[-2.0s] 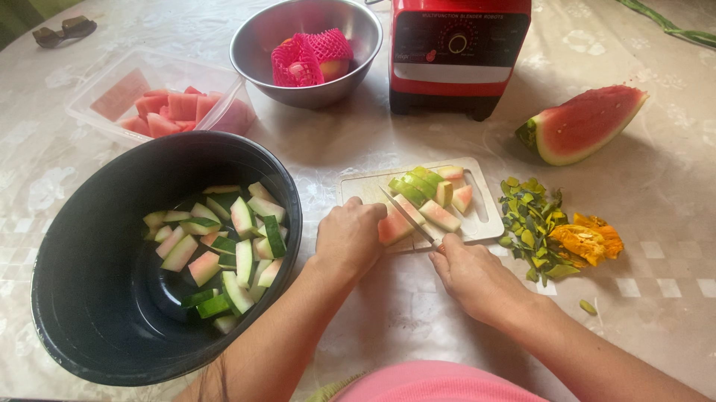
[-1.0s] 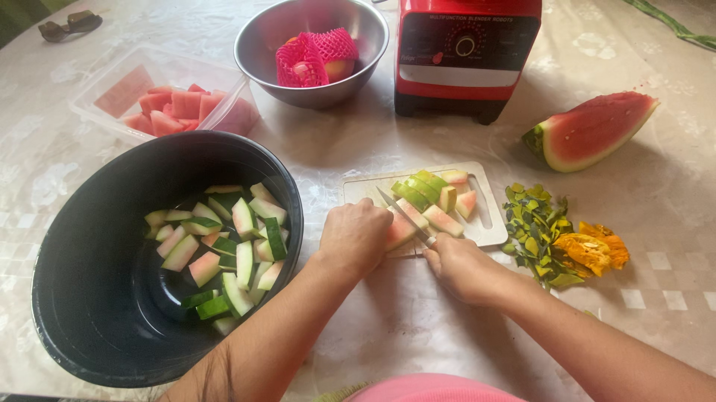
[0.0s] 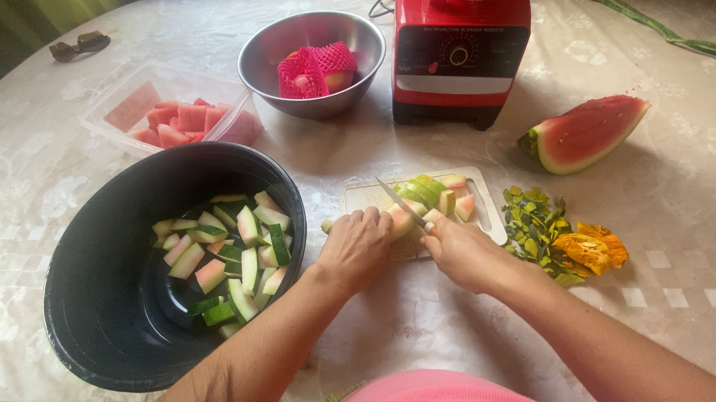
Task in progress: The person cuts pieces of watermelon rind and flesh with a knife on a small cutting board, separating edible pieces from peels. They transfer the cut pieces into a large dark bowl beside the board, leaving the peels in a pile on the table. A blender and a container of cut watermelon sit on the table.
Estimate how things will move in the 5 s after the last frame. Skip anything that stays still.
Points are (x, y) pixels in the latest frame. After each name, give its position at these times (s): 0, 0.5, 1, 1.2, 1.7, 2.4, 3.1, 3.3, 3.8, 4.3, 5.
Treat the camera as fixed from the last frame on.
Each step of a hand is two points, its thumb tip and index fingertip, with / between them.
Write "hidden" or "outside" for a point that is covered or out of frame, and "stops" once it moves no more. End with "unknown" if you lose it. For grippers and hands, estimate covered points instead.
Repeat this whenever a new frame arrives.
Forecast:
small kitchen knife: (407, 208) (394, 190) (399, 195) (394, 190) (387, 192) (388, 193) (391, 200) (410, 223) (408, 227) (419, 231) (435, 236)
long strip of watermelon rind: (373, 224) (360, 217) (358, 216) (357, 216) (358, 216) (358, 214) (357, 215) (356, 215) (355, 216) (361, 214) (365, 210)
left hand: (379, 239)/(380, 225) (381, 224)/(383, 212) (383, 216)/(376, 199) (384, 215)/(374, 198) (384, 221)/(377, 197) (383, 215)/(375, 196) (388, 214)/(378, 197) (387, 214)/(377, 195) (386, 216)/(375, 195) (375, 227)/(373, 198) (389, 225)/(370, 197)
right hand: (422, 236)/(428, 227) (411, 214)/(424, 222) (420, 223)/(430, 241) (417, 217)/(419, 217) (408, 216)/(416, 229) (403, 220)/(417, 233) (407, 229)/(416, 227) (426, 250)/(439, 254) (418, 244)/(425, 251) (432, 255)/(446, 271) (449, 267)/(462, 273)

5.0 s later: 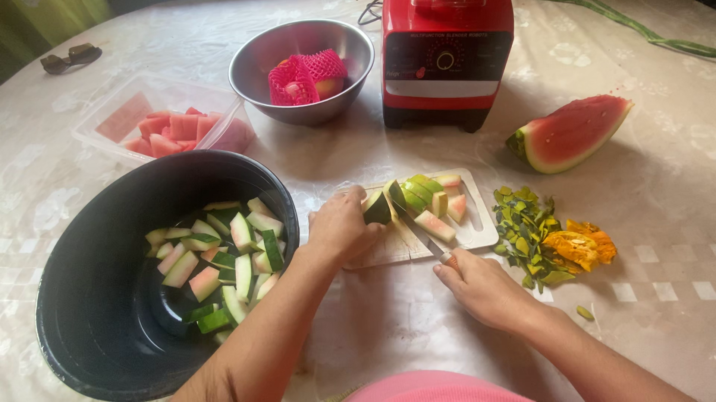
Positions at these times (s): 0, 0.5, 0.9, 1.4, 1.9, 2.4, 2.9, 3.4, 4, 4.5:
small kitchen knife: (425, 238) (399, 205) (400, 221) (406, 231) (403, 234) (406, 238) (397, 227) (395, 229) (400, 236) (399, 221)
long strip of watermelon rind: (356, 214) (361, 223) (361, 229) (368, 239) (369, 241) (371, 241) (372, 240) (369, 241) (375, 247) (371, 238)
left hand: (379, 228)/(360, 201) (374, 234)/(372, 211) (365, 238)/(377, 226) (380, 256)/(365, 226) (379, 253)/(371, 225) (376, 253)/(375, 231) (382, 252)/(378, 231) (376, 262)/(368, 242) (368, 260)/(371, 241) (371, 254)/(366, 247)
right hand: (439, 268)/(453, 274) (416, 234)/(428, 243) (416, 249)/(414, 222) (423, 257)/(434, 262) (417, 258)/(433, 264) (425, 267)/(441, 273) (409, 254)/(416, 258) (409, 256)/(418, 270) (419, 263)/(436, 278) (414, 250)/(420, 238)

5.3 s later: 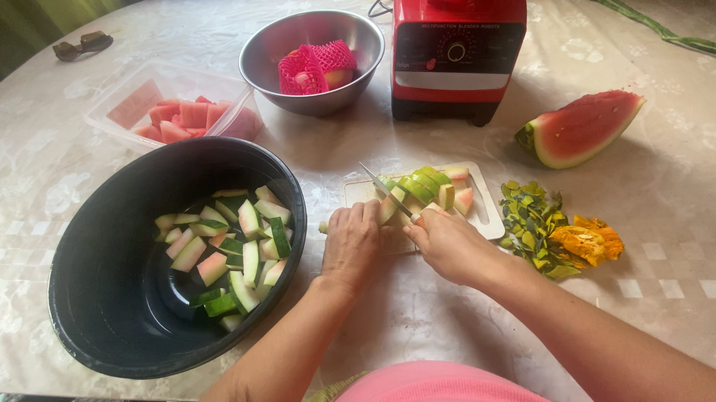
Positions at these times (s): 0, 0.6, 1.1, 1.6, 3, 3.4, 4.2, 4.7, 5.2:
small kitchen knife: (395, 201) (386, 192) (383, 193) (385, 203) (411, 218) (402, 214) (401, 225) (395, 219) (393, 217)
left hand: (387, 230)/(377, 213) (372, 218)/(373, 199) (370, 219)/(371, 200) (376, 215)/(369, 197) (366, 230)/(375, 215) (370, 232)/(376, 218) (374, 237)/(374, 224) stops
right hand: (408, 226)/(424, 238) (401, 215)/(419, 232) (400, 216)/(412, 233) (402, 223)/(411, 241) (433, 244)/(443, 249) (420, 240)/(429, 243) (419, 254)/(437, 258) (414, 246)/(429, 264) (408, 244)/(418, 257)

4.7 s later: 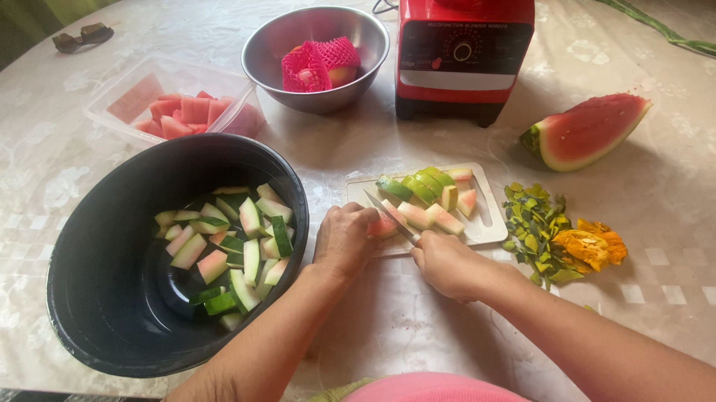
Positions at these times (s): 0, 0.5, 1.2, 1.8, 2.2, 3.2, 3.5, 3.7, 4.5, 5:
small kitchen knife: (397, 222) (395, 220) (405, 227) (401, 219) (394, 207) (390, 206) (383, 197) (378, 193) (384, 208) (403, 233)
long strip of watermelon rind: (373, 228) (372, 228) (381, 234) (380, 229) (372, 224) (362, 219) stops
left hand: (376, 243)/(376, 224) (374, 243)/(374, 226) (382, 241)/(379, 232) (378, 243)/(375, 228) (384, 235)/(375, 222) (366, 226)/(369, 210) (369, 225)/(369, 207) (371, 225)/(369, 206) (367, 226)/(369, 208) (375, 223)/(368, 208)
right hand: (416, 250)/(431, 269) (410, 248)/(420, 261) (419, 257)/(436, 258) (423, 245)/(411, 209) (417, 231)/(421, 234) (416, 233)/(419, 228) (408, 225)/(418, 226) (401, 218)/(407, 215) (406, 231)/(407, 226) (423, 255)/(430, 255)

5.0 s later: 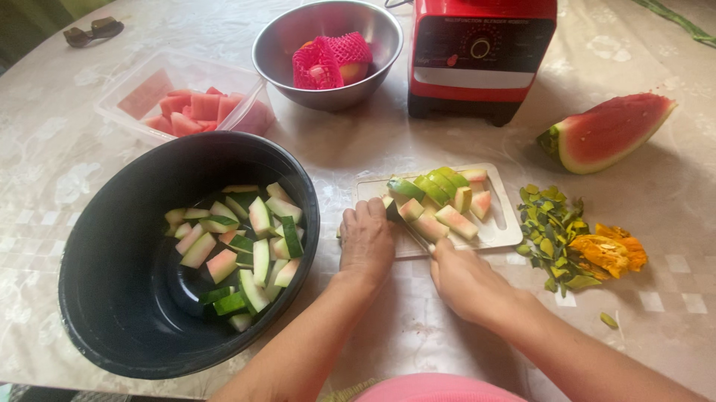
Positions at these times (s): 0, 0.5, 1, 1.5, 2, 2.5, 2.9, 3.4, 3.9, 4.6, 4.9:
small kitchen knife: (415, 236) (426, 234) (435, 219) (421, 218) (415, 221) (420, 229) (411, 223) (414, 219) (429, 236) (418, 214) (403, 207)
long strip of watermelon rind: (370, 220) (378, 223) (396, 230) (397, 225) (394, 225) (398, 225) (394, 224) (394, 227) (397, 224) (389, 218) (387, 216)
green-skinned rind wedge: (405, 189) (405, 189) (416, 178) stops
pale pink rind slice: (430, 227) (430, 227) (452, 223) (444, 222) stops
pink and white rind chunk: (411, 209) (411, 209) (434, 198) (424, 200) stops
left hand: (387, 224)/(380, 209) (374, 240)/(377, 202) (388, 235)/(406, 209) (400, 240)/(392, 220) (396, 239)/(398, 226) (391, 238)/(397, 229) (394, 235)/(395, 231) (398, 239)/(394, 229) (397, 243)/(391, 225) (397, 229)/(387, 221) (392, 225)/(382, 217)
right hand: (436, 259)/(443, 258) (445, 258)/(455, 262) (454, 247)/(445, 214) (443, 249)/(434, 212) (435, 249)/(446, 244) (439, 259)/(453, 262) (425, 247)/(439, 253) (428, 248)/(442, 264) (442, 262)/(457, 269) (433, 238)/(447, 243) (423, 236)/(435, 236)

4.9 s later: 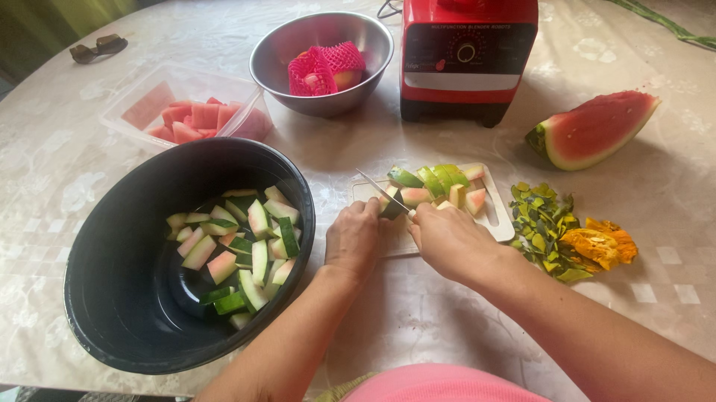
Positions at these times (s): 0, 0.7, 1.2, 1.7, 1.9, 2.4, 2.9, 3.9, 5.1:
small kitchen knife: (394, 201) (392, 201) (387, 207) (418, 222) (420, 221) (406, 215) (400, 223) (396, 221) (407, 222)
left hand: (384, 219)/(375, 212) (372, 216)/(372, 202) (380, 212)/(374, 208) (386, 220)/(379, 198) (380, 230)/(393, 202) (387, 228)/(388, 214) (380, 228)/(384, 223) (389, 221)/(384, 227) (379, 221)/(374, 217)
right hand: (413, 228)/(426, 228) (422, 226)/(423, 225) (407, 228)/(415, 225) (431, 246)/(444, 252) (431, 244)/(443, 243) (428, 240)/(424, 207) (420, 247)/(435, 249) (416, 247)/(428, 252) (423, 247)/(436, 252)

